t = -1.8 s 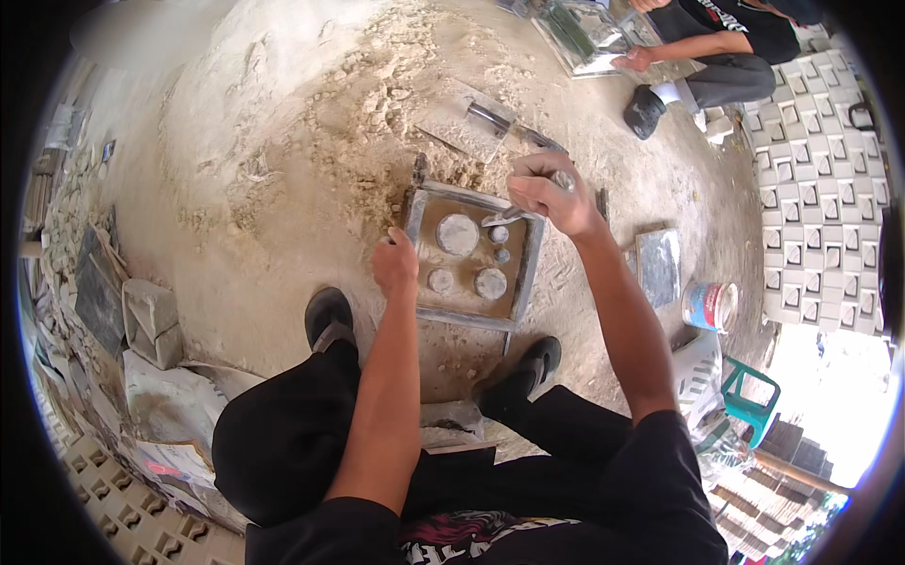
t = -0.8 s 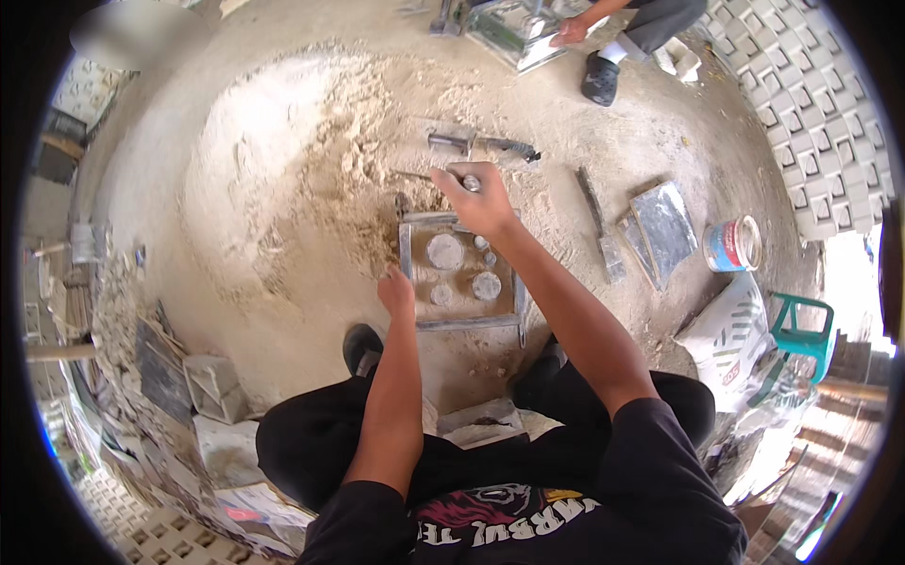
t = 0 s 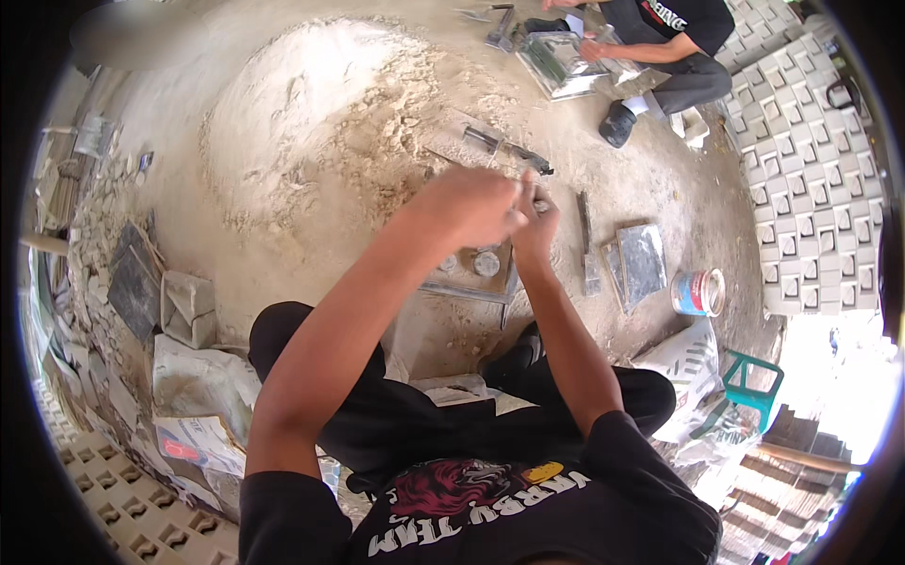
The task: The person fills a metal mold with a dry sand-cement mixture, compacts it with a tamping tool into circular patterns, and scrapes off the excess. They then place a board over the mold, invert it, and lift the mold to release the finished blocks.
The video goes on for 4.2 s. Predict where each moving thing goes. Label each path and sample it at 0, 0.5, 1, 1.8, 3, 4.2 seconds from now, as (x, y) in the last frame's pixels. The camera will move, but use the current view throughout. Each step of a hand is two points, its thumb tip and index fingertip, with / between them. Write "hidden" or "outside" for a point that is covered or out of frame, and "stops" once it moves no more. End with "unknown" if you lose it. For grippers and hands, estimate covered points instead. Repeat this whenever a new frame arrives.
metal tamping tool with flat head: (534, 209) (515, 233) (507, 233) (503, 258) (529, 275) (568, 277)
left hand: (523, 215)/(503, 198) (433, 203)/(405, 190) (441, 217)/(423, 194) (467, 235)/(445, 212) (461, 243)/(438, 222) (471, 244)/(451, 220)
right hand: (534, 179)/(518, 204) (550, 185)/(530, 212) (530, 185)/(520, 215) (493, 226)/(490, 250) (518, 282)/(514, 278) (605, 239)/(585, 268)

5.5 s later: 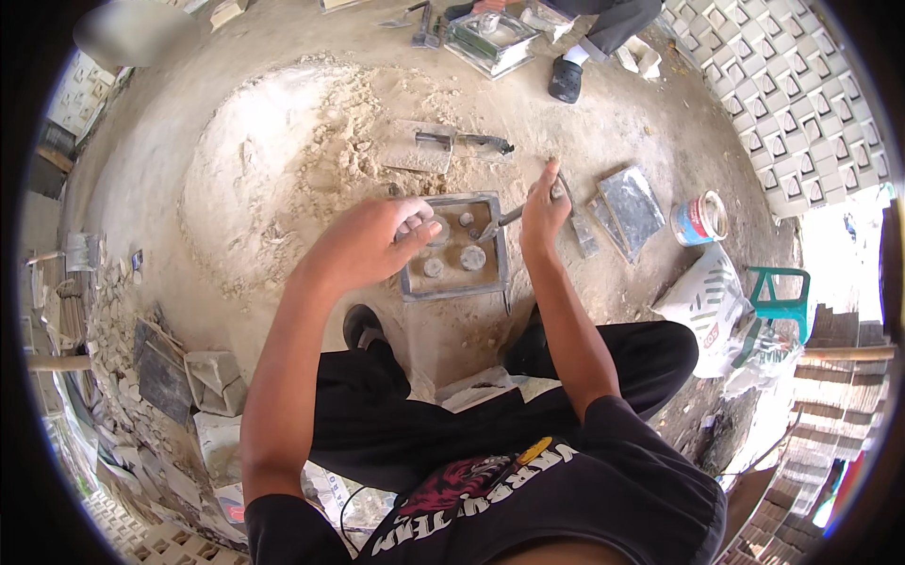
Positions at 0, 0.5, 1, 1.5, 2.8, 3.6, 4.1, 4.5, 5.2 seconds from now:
metal tamping tool with flat head: (515, 213) (505, 202) (490, 202) (499, 194) (512, 209) (472, 222) (477, 206) (473, 207) (469, 210)
left hand: (438, 233)/(425, 222) (433, 234)/(423, 224) (430, 234)/(418, 225) (426, 226)/(416, 219) (436, 227)/(426, 220) (427, 227)/(415, 223) (419, 226)/(407, 221) (419, 226)/(407, 223) (416, 216)/(405, 215)
right hand: (550, 166)/(535, 196) (550, 146)/(533, 177) (510, 145)/(501, 173) (531, 137)/(521, 172) (548, 174)/(541, 193) (478, 172)/(477, 204) (501, 145)/(503, 171) (467, 165)/(473, 187) (461, 179)/(467, 199)

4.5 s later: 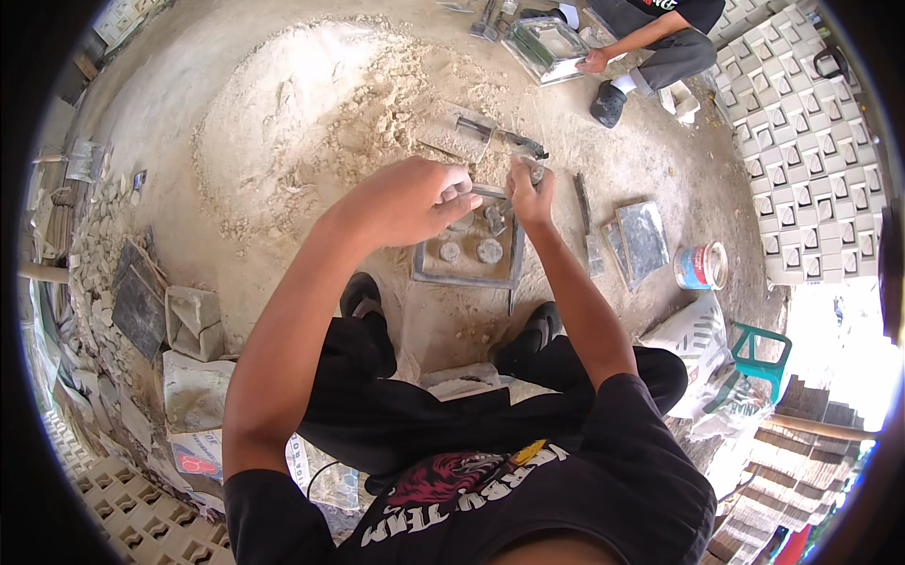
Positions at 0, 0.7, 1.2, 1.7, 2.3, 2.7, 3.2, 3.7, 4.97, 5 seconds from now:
metal tamping tool with flat head: (511, 201) (504, 203) (480, 179) (469, 167) (472, 159) (465, 162) (464, 158) (463, 158) (457, 164) (460, 167)
left hand: (474, 202)/(457, 198) (471, 193)/(455, 190) (445, 193)/(433, 190) (442, 192)/(420, 188) (446, 190)/(428, 186) (434, 187)/(424, 180) (438, 185)/(421, 182) (440, 184)/(426, 182) (424, 173)/(410, 170) (426, 177)/(412, 174)
right hand: (515, 159)/(515, 181) (502, 170)/(504, 192) (479, 143)/(483, 161) (453, 147)/(461, 161) (449, 157)/(450, 170) (444, 164)/(443, 174) (450, 158)/(447, 165) (442, 168)/(447, 176) (450, 136)/(455, 150) (452, 140)/(457, 156)

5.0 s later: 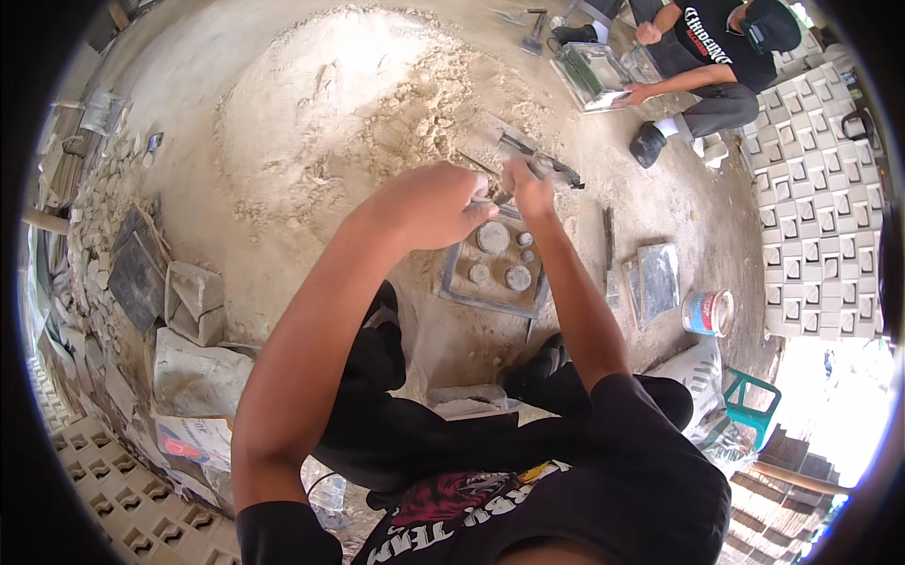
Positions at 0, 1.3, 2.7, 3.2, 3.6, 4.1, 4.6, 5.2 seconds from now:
metal tamping tool with flat head: (506, 191) (491, 197) (499, 228) (504, 260) (499, 271) (506, 285) (498, 257) (507, 233)
left hand: (486, 205)/(467, 197) (482, 213)/(467, 198) (501, 218)/(485, 205) (493, 217)/(475, 212) (504, 210)/(476, 209) (518, 212)/(492, 207) (504, 200)/(477, 194) (513, 187)/(492, 169)
right hand: (501, 161)/(504, 179) (481, 181)/(484, 192) (467, 211)/(468, 223) (486, 251)/(495, 265) (489, 271)/(500, 284) (495, 276)/(508, 287) (504, 235)/(513, 257) (523, 186)/(513, 220)

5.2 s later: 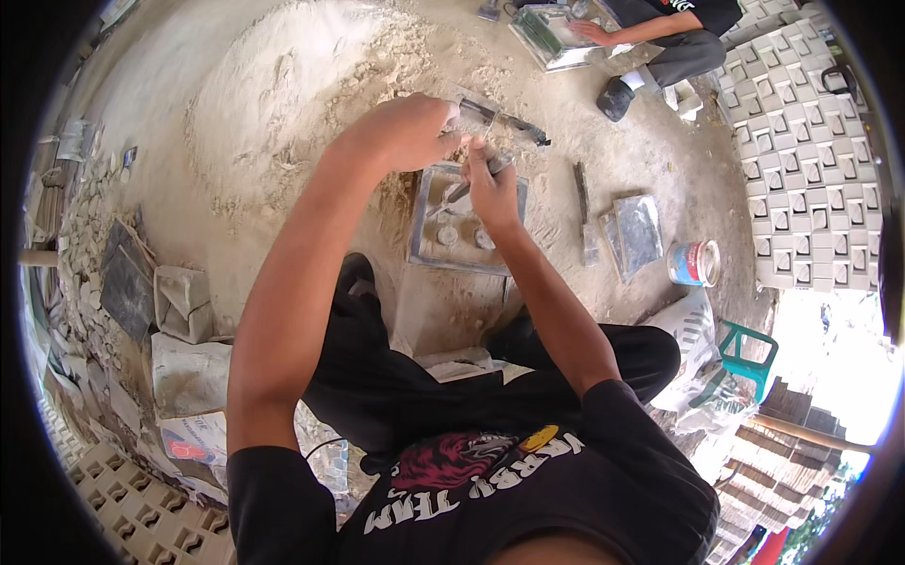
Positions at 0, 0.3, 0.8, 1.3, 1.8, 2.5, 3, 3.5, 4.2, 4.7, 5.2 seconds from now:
metal tamping tool with flat head: (464, 188) (468, 187) (467, 194) (536, 176) (532, 127) (485, 168) (393, 249) (311, 179) (445, 232) (491, 379) (490, 284)
left hand: (461, 141)/(442, 127) (443, 139)/(424, 128) (436, 143)/(418, 141) (494, 145)/(472, 129) (458, 81)/(468, 98) (415, 120)/(422, 131) (354, 199)/(374, 210) (315, 123)/(322, 133) (425, 187)/(421, 204) (379, 237)/(371, 229) (383, 203)/(375, 194)
right hand: (475, 140)/(470, 175) (480, 143)/(471, 174) (471, 155)/(467, 182) (600, 116)/(584, 148) (617, 145)/(597, 142) (566, 188)/(555, 192) (464, 294)/(458, 301) (497, 135)/(481, 164) (424, 269)/(416, 327) (471, 379)/(440, 400) (474, 298)/(464, 318)

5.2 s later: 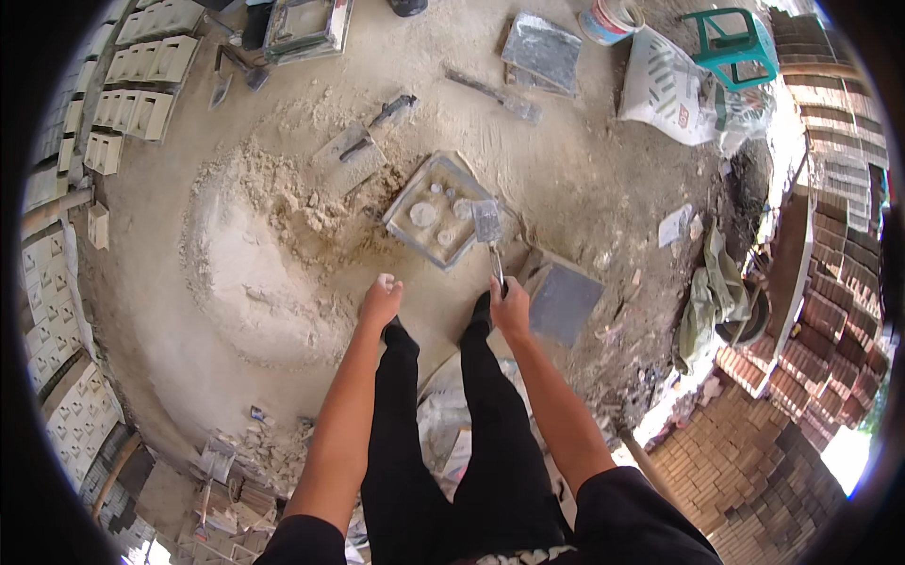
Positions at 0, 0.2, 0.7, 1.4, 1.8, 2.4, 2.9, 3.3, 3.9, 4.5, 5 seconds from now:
metal tamping tool with flat head: (495, 254) (498, 203) (502, 164) (466, 153) (466, 153) (466, 153) (466, 153) (466, 153) (466, 153) (466, 153) hidden
wide flat rectangular trowel: (349, 157) (349, 157) (349, 157) (349, 157) (353, 157) (410, 295) (371, 253) (370, 256) (351, 250) (382, 272) (465, 168)
left hand: (401, 280)/(391, 275) (402, 235)/(381, 227) (412, 209)/(386, 202) (322, 229)/(315, 227) (326, 252)/(328, 247) (335, 288)/(338, 283) (344, 307)/(347, 301) (329, 310)/(332, 304) (324, 322)/(328, 315) (315, 316)/(320, 308) (389, 244)/(385, 249)
right hand: (497, 273)/(504, 283) (500, 224)/(508, 230) (513, 171)/(514, 172) (362, 157)/(348, 141) (344, 154)/(345, 148) (405, 296)/(421, 300) (363, 244)/(379, 245) (361, 254)/(378, 256) (340, 248)/(351, 250) (373, 257)/(400, 265) (465, 166)/(481, 175)

